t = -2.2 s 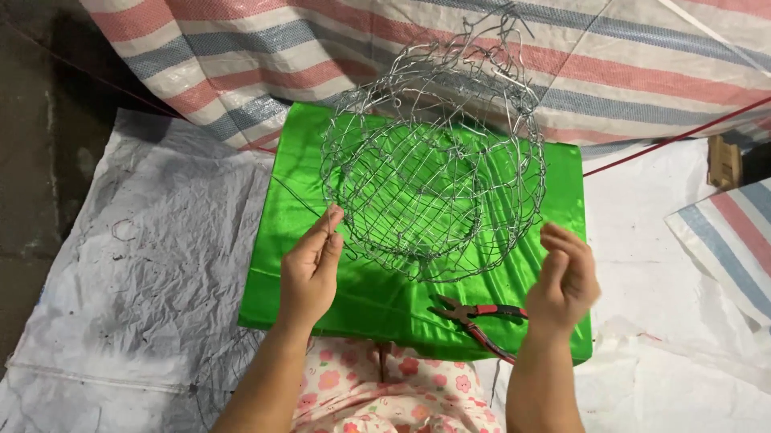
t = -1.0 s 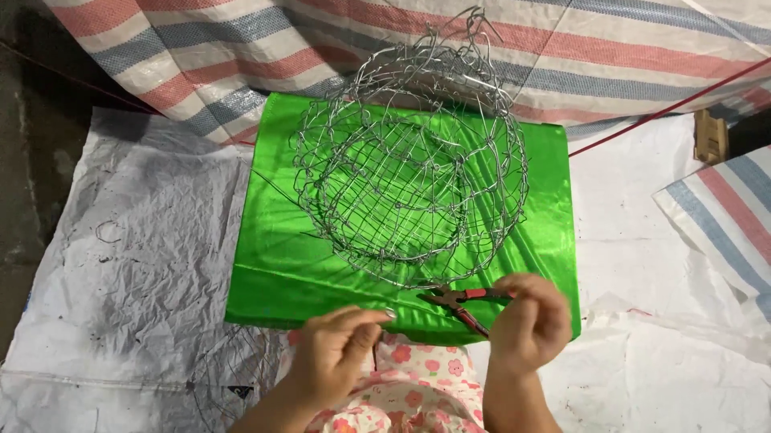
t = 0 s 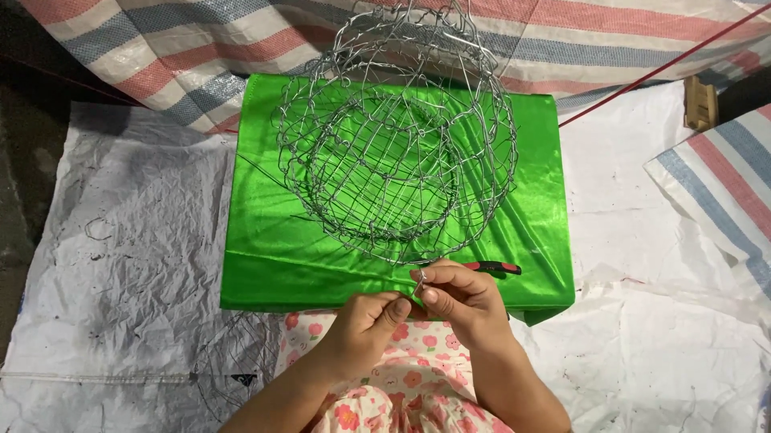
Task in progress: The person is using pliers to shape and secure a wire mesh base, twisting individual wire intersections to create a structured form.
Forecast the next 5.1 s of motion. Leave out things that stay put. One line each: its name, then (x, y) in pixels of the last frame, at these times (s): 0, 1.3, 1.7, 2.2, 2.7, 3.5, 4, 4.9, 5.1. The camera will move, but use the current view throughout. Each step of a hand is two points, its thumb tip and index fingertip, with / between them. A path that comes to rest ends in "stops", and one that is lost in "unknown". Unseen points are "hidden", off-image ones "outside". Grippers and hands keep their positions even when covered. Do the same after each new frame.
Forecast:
short looped wire piece: (419, 284) (421, 285) (423, 303) (422, 299) (427, 301) (422, 295) (426, 305) (424, 299) (426, 289)
left hand: (409, 307)/(412, 325) (408, 308)/(418, 324) (407, 317)/(426, 342) (406, 315)/(418, 346) (408, 325)/(428, 337) (411, 320)/(429, 334) (414, 332)/(428, 346) (398, 310)/(414, 322) (390, 305)/(390, 284)
right hand: (428, 296)/(422, 277) (431, 290)/(424, 282) (428, 317)/(410, 297) (419, 317)/(423, 300) (427, 320)/(428, 296) (427, 290)/(430, 280) (423, 321)/(401, 305) (403, 314)/(398, 299) (407, 303)/(402, 290)

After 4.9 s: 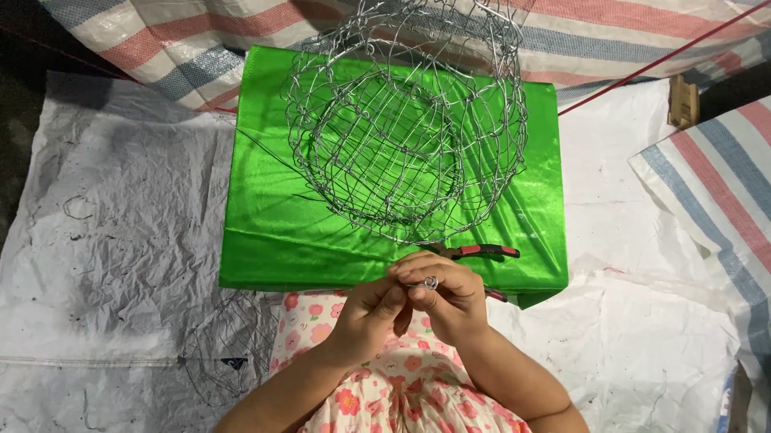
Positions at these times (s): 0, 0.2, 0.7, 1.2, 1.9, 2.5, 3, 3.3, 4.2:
short looped wire piece: (428, 283) (430, 273) (400, 257) (400, 261) (389, 265) (415, 269) (410, 266) (402, 260) (400, 253)
left hand: (400, 294)/(415, 306) (396, 288)/(394, 267) (403, 260)/(403, 252) (406, 266)/(397, 262) (394, 269)/(373, 273) (395, 281)/(410, 254) (396, 274)/(399, 268) (400, 277)/(394, 263) (393, 264)/(406, 245)
right hand: (408, 297)/(402, 282) (411, 286)/(406, 274) (385, 279)/(388, 269) (402, 269)/(400, 271) (387, 279)/(394, 278) (405, 272)/(398, 277) (402, 296)/(408, 268) (401, 280)/(405, 265) (423, 274)/(419, 257)

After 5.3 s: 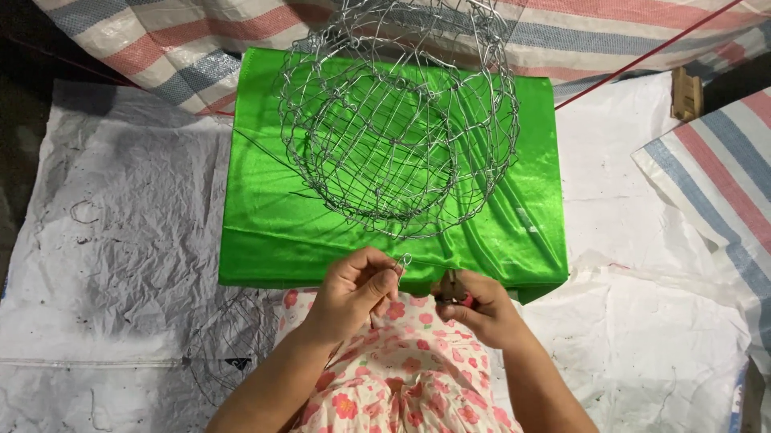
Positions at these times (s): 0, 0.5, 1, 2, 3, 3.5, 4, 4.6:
red and black pliers: (452, 292) (429, 288) (427, 287) (425, 295) stops
left hand: (394, 273)/(399, 273) (388, 282)/(392, 289) (393, 279)/(392, 286) (396, 284)/(390, 292) (401, 293)/(393, 306) (397, 290)/(395, 297) (395, 288)/(394, 289) (395, 283)/(393, 285)
right hand: (436, 309)/(447, 308) (418, 306)/(414, 272) (424, 305)/(421, 270) (423, 318)/(413, 285) (416, 325)/(403, 285) (417, 325)/(403, 279) (420, 321)/(410, 276) (426, 321)/(408, 280)

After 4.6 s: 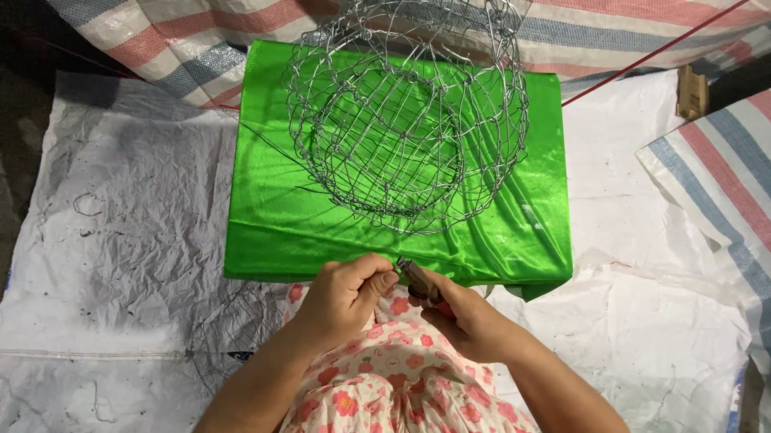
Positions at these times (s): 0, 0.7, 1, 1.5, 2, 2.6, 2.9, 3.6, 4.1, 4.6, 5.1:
red and black pliers: (428, 291) (423, 305) (435, 328) (438, 292) (475, 246) (486, 248) (486, 248) (482, 242) (474, 258) (432, 304) (432, 304)
short looped wire piece: (400, 265) (405, 264) (410, 273) (395, 255) (395, 260) (407, 278) (416, 283) (394, 271) (387, 253) (396, 262) (396, 264)
left hand: (397, 279)/(395, 281) (394, 278)/(394, 280) (392, 291)/(394, 289) (389, 276)/(389, 282) (390, 281)/(399, 275) (408, 294)/(418, 292) (415, 296)/(405, 306) (391, 273)/(393, 284) (381, 255)/(397, 256) (390, 270)/(403, 258) (389, 275)/(404, 262)
right hand: (426, 317)/(409, 275) (417, 331)/(402, 293) (440, 353)/(406, 320) (439, 323)/(420, 291) (477, 263)/(471, 232) (458, 261)/(457, 234) (413, 299)/(417, 273) (479, 260)/(490, 231) (466, 275)/(475, 262) (426, 324)/(413, 313) (428, 322)/(426, 312)

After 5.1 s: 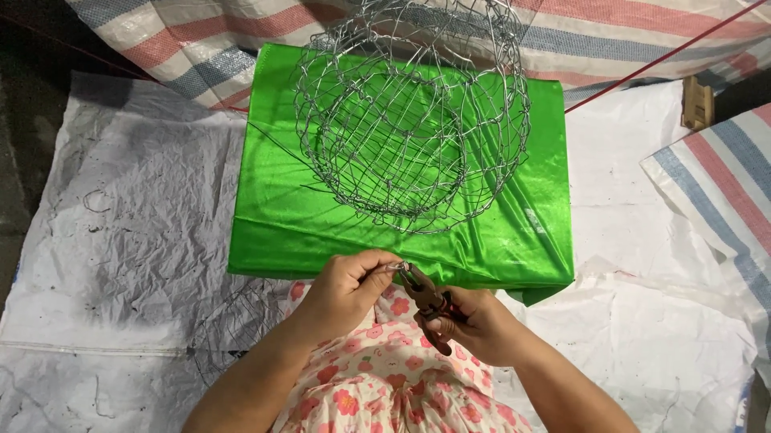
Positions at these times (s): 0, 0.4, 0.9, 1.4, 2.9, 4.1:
red and black pliers: (434, 307) (435, 307) (432, 304) (431, 308) (445, 330) (481, 248)
short looped wire piece: (399, 267) (397, 265) (398, 260) (393, 262) (408, 267) (416, 253)
right hand: (430, 325)/(428, 315) (433, 328)/(432, 326) (433, 324)/(426, 306) (431, 327)/(424, 313) (452, 346)/(425, 328) (484, 264)/(473, 238)

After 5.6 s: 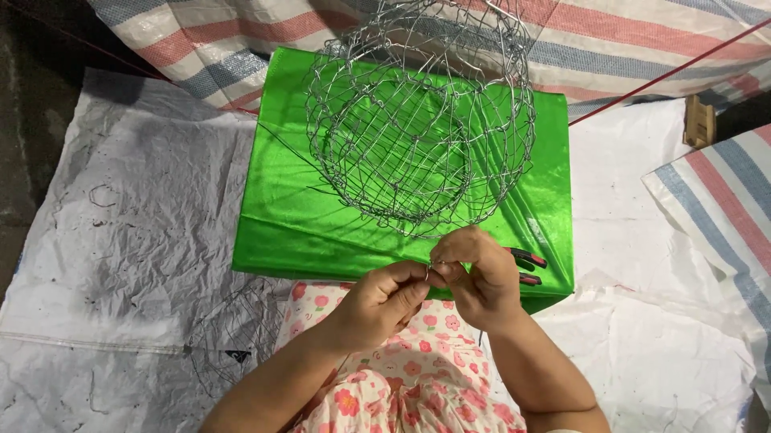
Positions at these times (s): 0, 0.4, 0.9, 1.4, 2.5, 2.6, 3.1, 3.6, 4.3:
red and black pliers: (518, 262) (518, 262) (518, 262) (490, 253) (475, 307) (463, 305) (448, 275) stops
short looped wire piece: (430, 269) (433, 257) (426, 262) (405, 245) (411, 250) (412, 254) (416, 258) (422, 260) (424, 260)
left hand: (426, 290)/(443, 287) (422, 284)/(434, 270) (416, 270)/(426, 273) (400, 259)/(413, 263) (409, 262)/(425, 260) (412, 265)/(425, 263) (420, 273)/(422, 267) stops
right hand: (436, 265)/(440, 263) (448, 248)/(443, 247) (458, 253)/(436, 264) (504, 250)/(501, 247) (458, 327)/(438, 302) (449, 318)/(430, 292) (436, 284)/(448, 243) (436, 282)/(446, 249) (438, 283)/(451, 250)

